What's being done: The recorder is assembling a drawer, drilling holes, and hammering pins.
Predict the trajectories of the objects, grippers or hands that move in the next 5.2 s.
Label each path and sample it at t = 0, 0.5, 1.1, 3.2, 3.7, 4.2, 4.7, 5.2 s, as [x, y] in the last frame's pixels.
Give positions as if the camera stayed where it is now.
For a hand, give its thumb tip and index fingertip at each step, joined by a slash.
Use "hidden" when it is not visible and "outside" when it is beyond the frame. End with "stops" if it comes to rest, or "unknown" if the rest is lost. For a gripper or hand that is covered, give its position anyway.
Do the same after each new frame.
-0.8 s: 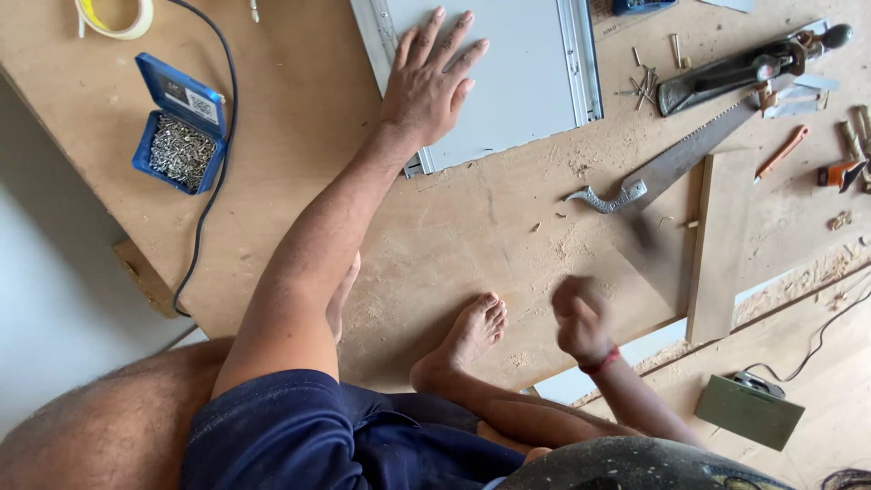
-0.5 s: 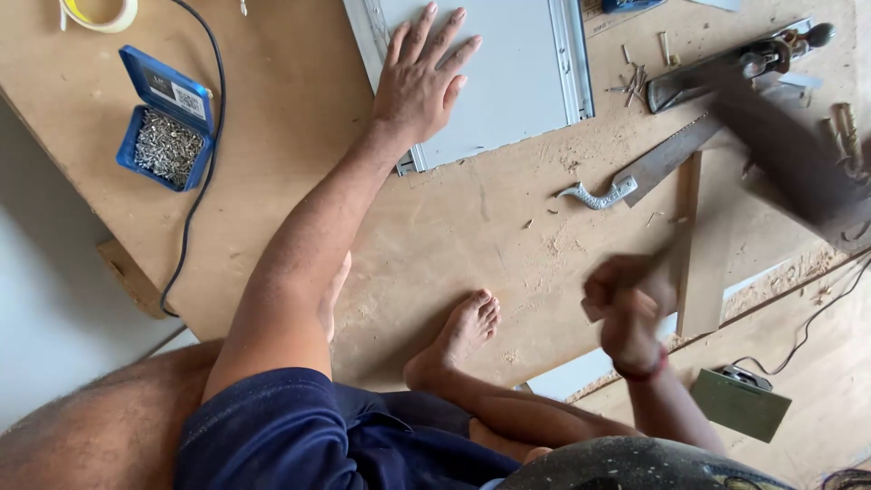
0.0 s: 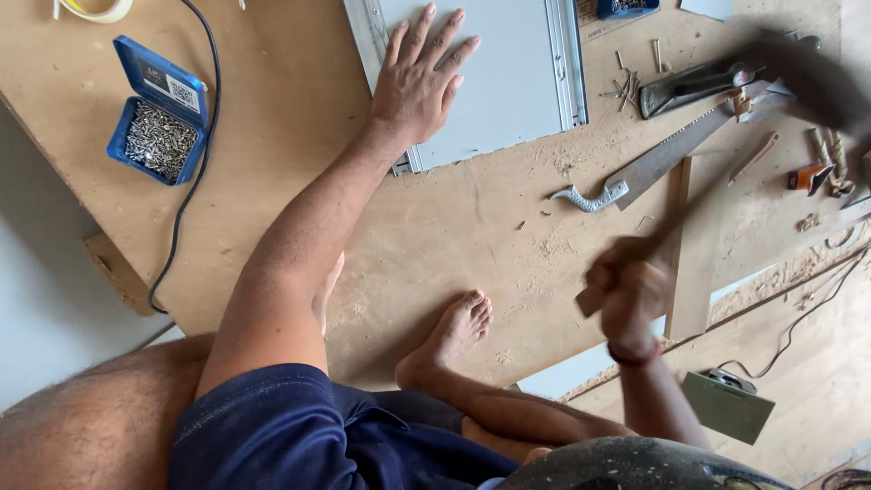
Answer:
wooden-handled hammer: [719, 184] [557, 184] [663, 216] [515, 345] stops
grey drawer with dark metal sides: [474, 73] [474, 73] [474, 73] hidden [582, 309] [537, 318] [627, 252] [751, 436]
right hand: [646, 274]/[614, 272] [562, 265]/[558, 275] [605, 280]/[574, 302] [557, 282]/[569, 273] [714, 316]/[654, 270] [668, 387]/[622, 341] [596, 458]/[609, 439] outside

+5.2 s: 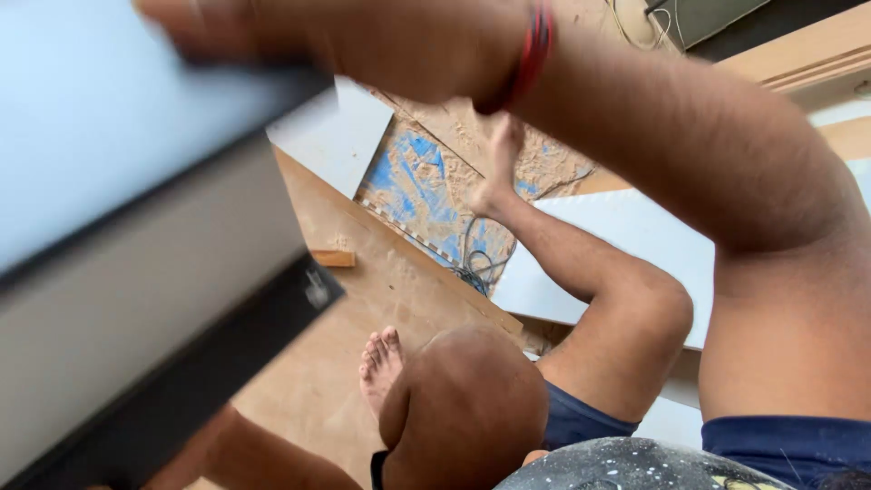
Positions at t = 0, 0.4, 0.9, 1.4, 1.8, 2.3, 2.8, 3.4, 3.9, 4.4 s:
grey drawer with dark metal sides: [143, 259] [21, 298] outside outside outside outside outside outside outside outside
left hand: outside/[140, 399] [190, 485]/[179, 423] outside outside outside outside outside outside outside outside
right hand: [377, 141]/[413, 74] [243, 131]/[241, 149] outside outside outside outside outside outside outside outside

